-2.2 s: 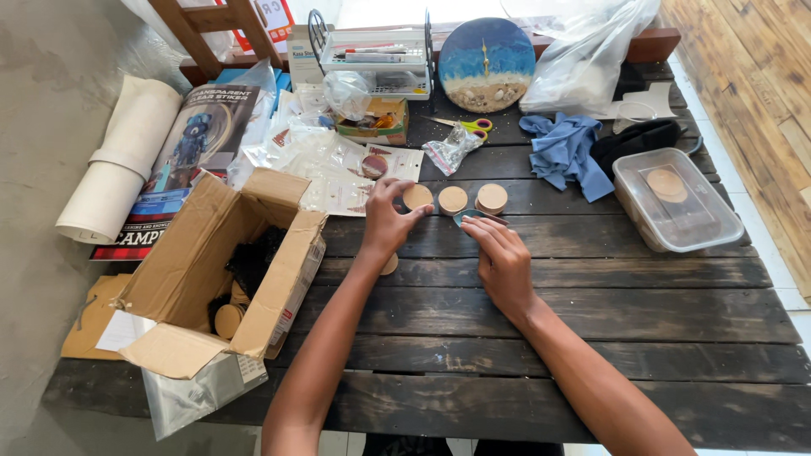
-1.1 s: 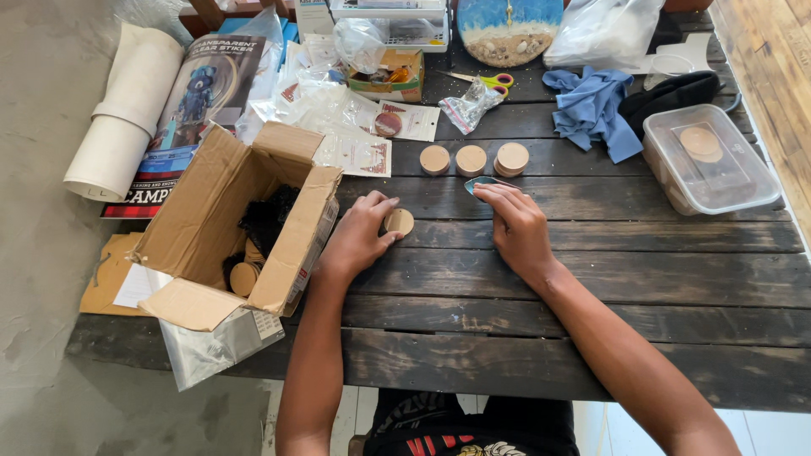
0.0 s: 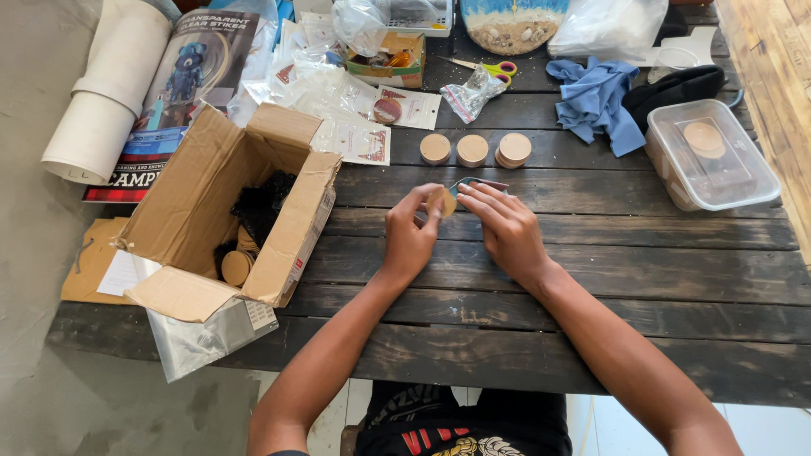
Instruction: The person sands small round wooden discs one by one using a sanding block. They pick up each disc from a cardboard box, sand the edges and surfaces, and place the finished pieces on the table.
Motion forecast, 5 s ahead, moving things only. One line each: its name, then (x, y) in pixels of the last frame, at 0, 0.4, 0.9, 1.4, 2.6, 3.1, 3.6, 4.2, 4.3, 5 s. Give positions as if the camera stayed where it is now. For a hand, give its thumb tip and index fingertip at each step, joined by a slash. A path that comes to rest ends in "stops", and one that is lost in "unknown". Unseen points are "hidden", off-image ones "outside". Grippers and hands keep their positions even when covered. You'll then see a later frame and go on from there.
left hand: (440, 201)/(443, 185) (449, 209)/(445, 192) (455, 213)/(452, 220) (452, 218)/(450, 225) (455, 210)/(450, 216) (441, 212)/(436, 217) (446, 201)/(438, 211) (450, 203)/(442, 214) (451, 204)/(443, 213) (449, 203)/(449, 189)
right hand: (481, 204)/(456, 198) (483, 202)/(457, 195) (477, 202)/(453, 194) (472, 211)/(444, 203) (485, 196)/(461, 181) (467, 215)/(441, 208) (478, 204)/(455, 191) (475, 205)/(450, 190) (478, 200)/(458, 185) (493, 196)/(471, 179)

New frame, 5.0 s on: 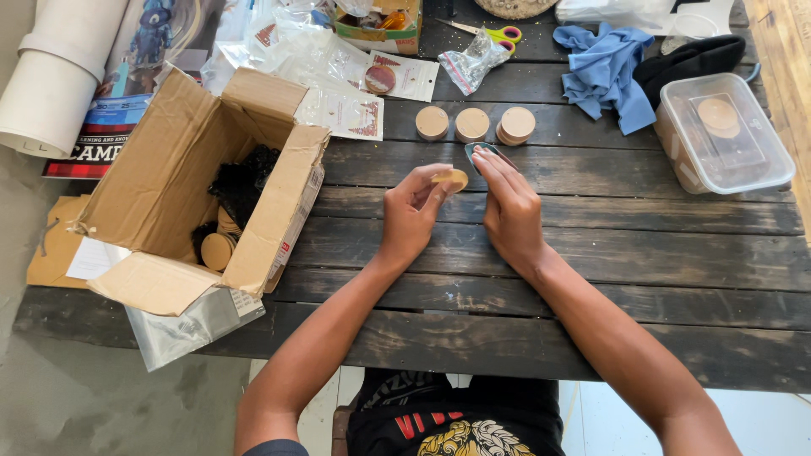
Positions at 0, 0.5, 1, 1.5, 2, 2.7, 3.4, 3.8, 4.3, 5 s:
round wooden disc: (450, 180) (447, 185) (443, 187) (451, 188) (454, 186) (449, 186) (445, 187) (436, 189) (441, 187) (445, 184)
folded teal sandpaper: (482, 153) (473, 161) (468, 163) (473, 160) (473, 162) (462, 176) (473, 161) (462, 168) (467, 167) (457, 175)
left hand: (447, 182)/(448, 168) (451, 187)/(443, 189) (454, 190)/(439, 198) (456, 190)/(443, 195) (454, 187)/(450, 179) (435, 192)/(429, 196) (447, 189)/(437, 192) (443, 186)/(438, 180) stops
right hand: (494, 176)/(472, 157) (478, 186)/(454, 166) (474, 186)/(447, 172) (483, 181)/(457, 167) (480, 184)/(455, 171) (463, 207)/(432, 196) (478, 186)/(450, 169) (470, 193)/(439, 181) (473, 193)/(442, 175) (467, 202)/(434, 191)

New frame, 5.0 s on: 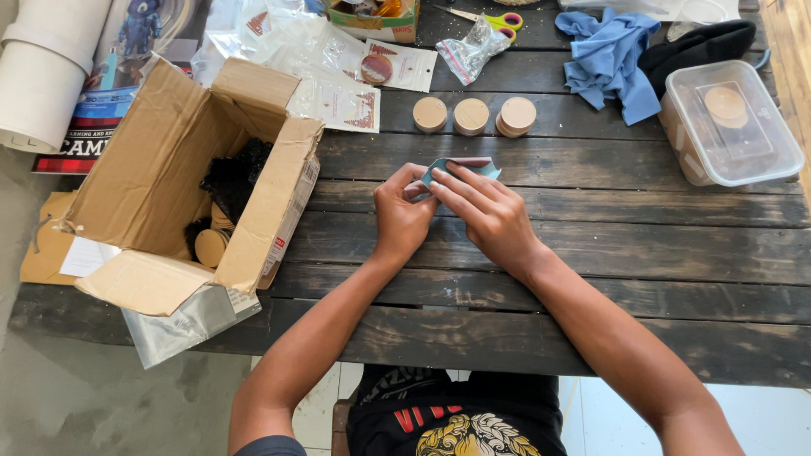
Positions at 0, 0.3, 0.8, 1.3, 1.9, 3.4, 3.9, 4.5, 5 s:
folded teal sandpaper: (456, 168) (474, 151) (478, 149) (472, 152) (467, 158) (477, 152) (466, 154) (482, 143) (461, 158)
left hand: (441, 184)/(437, 179) (445, 180)/(434, 177) (441, 172)/(428, 157) (446, 177)/(437, 180) (442, 181)/(437, 187) (452, 180)/(448, 192) (451, 181)/(440, 200) (447, 177)/(436, 157) (442, 182)/(435, 193)
right hand: (466, 196)/(433, 185) (480, 176)/(453, 158) (485, 171)/(460, 153) (480, 175)/(453, 159) (473, 189)/(441, 171) (485, 173)/(458, 157) (478, 181)/(452, 162) (494, 169)/(467, 149) (472, 188)/(435, 171)

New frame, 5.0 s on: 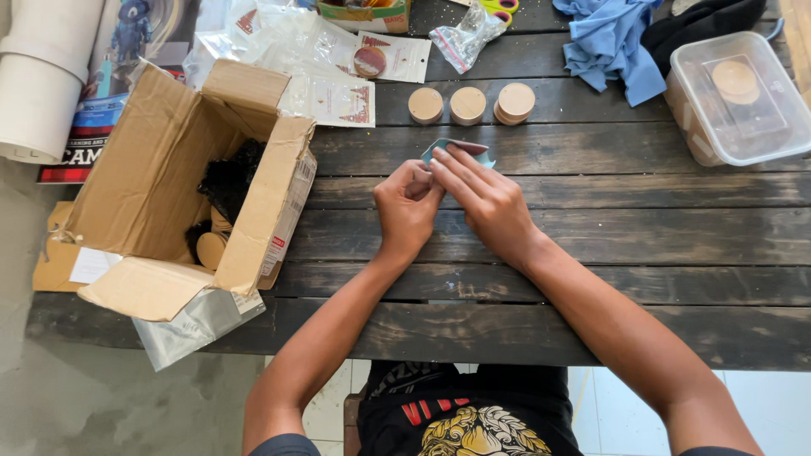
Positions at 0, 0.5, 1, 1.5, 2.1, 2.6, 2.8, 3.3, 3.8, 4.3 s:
folded teal sandpaper: (455, 151) (461, 148) (460, 145) (462, 144) (453, 153) (477, 130) (477, 128) (469, 148) (475, 136) (490, 132)
left hand: (439, 176)/(432, 187) (442, 174)/(429, 190) (453, 172)/(437, 178) (453, 176)/(435, 194) (446, 177)/(430, 185) (454, 176)/(433, 167) (453, 175)/(432, 164) (441, 170)/(434, 149) (441, 165)/(441, 146) (443, 176)/(438, 138)
right hand: (468, 181)/(430, 165) (467, 176)/(435, 159) (470, 171)/(443, 158) (474, 171)/(443, 158) (462, 174)/(433, 167) (489, 151)/(467, 134) (489, 151)/(470, 133) (476, 174)/(439, 167) (491, 160)/(459, 148) (498, 153)/(469, 141)

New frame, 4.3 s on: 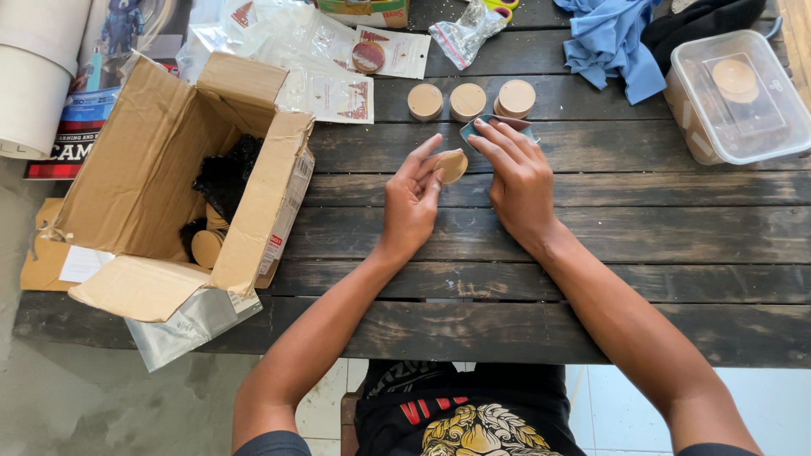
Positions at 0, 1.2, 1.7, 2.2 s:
round wooden disc: (450, 166) (406, 139) (413, 101) (423, 98)
folded teal sandpaper: (492, 128) (490, 124) (490, 122) (508, 112)
left hand: (443, 172)/(438, 134) (426, 156)/(396, 120) (432, 120)/(407, 80) (439, 115)/(412, 69)
right hand: (500, 150)/(471, 138) (504, 147)/(476, 129) (508, 145)/(480, 128) (524, 149)/(500, 120)

